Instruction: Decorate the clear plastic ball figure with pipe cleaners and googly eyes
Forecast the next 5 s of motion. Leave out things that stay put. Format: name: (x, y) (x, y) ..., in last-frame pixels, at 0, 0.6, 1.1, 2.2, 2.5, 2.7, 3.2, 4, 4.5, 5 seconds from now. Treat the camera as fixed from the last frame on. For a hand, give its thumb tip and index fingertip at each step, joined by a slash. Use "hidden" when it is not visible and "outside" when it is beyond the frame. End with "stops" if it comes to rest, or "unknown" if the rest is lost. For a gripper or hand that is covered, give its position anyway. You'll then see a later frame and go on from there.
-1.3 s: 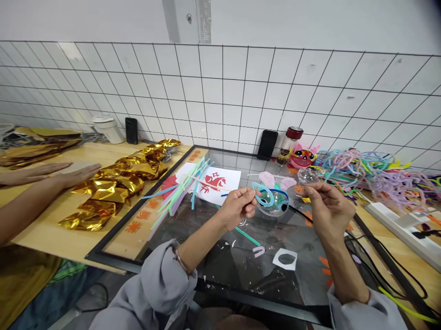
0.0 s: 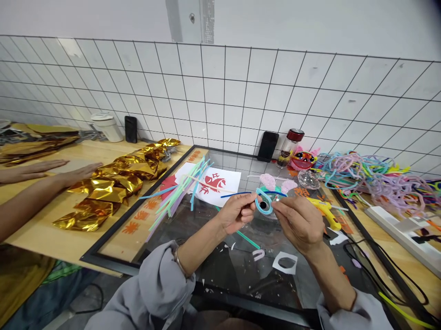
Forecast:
light blue pipe cleaner loop: (263, 203) (293, 198) (274, 206) (309, 197) (305, 196) (305, 192) (298, 191) (295, 192) (304, 193) (274, 203)
left hand: (261, 194)/(260, 201) (263, 211)/(254, 189) (268, 217)/(264, 193) (273, 220)/(268, 197) (270, 217)/(266, 195) (273, 218)/(264, 192) (276, 219)/(270, 192) (275, 218)/(272, 195) (274, 214)/(272, 193) (273, 212)/(272, 193)
right hand: (276, 208)/(269, 208) (297, 204)/(302, 210) (281, 214)/(283, 220) (309, 202)/(312, 206) (305, 202)/(309, 205) (305, 198)/(306, 199) (299, 197)/(300, 198) (297, 197)/(299, 199) (305, 200)/(308, 206) (280, 209)/(282, 214)

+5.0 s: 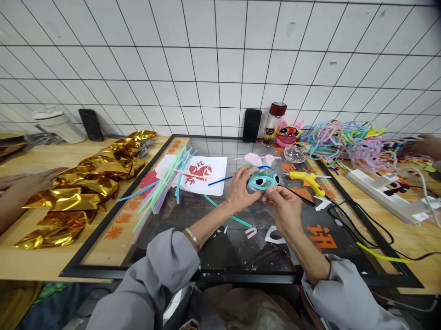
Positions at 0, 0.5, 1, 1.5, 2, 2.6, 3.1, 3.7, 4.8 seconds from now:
left hand: (261, 191)/(259, 172) (259, 193)/(260, 172) (252, 195)/(261, 172) (253, 195)/(262, 171) (251, 190)/(262, 171) (254, 188)/(262, 171) (253, 188)/(261, 172) stops

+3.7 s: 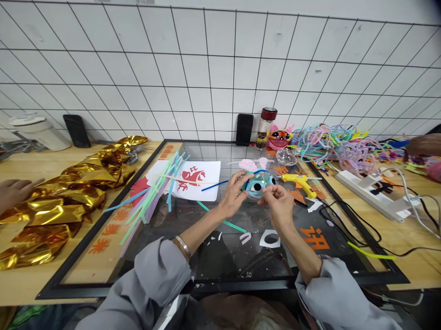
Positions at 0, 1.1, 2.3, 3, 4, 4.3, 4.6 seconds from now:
right hand: (261, 188)/(265, 193) (261, 190)/(264, 192) (264, 188)/(261, 186) (263, 182)/(264, 186) (260, 183)/(268, 158) stops

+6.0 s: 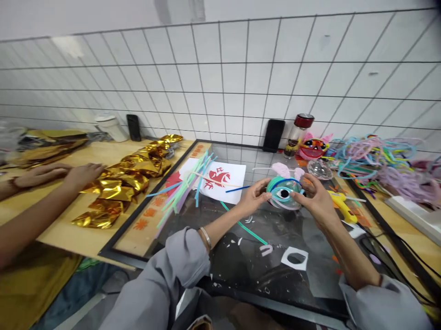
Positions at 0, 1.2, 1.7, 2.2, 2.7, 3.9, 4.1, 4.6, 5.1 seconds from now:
left hand: (274, 195)/(273, 180) (274, 193)/(271, 184) (274, 193)/(270, 184) (274, 193)/(271, 184) (274, 193)/(269, 184) (274, 195)/(271, 193) stops

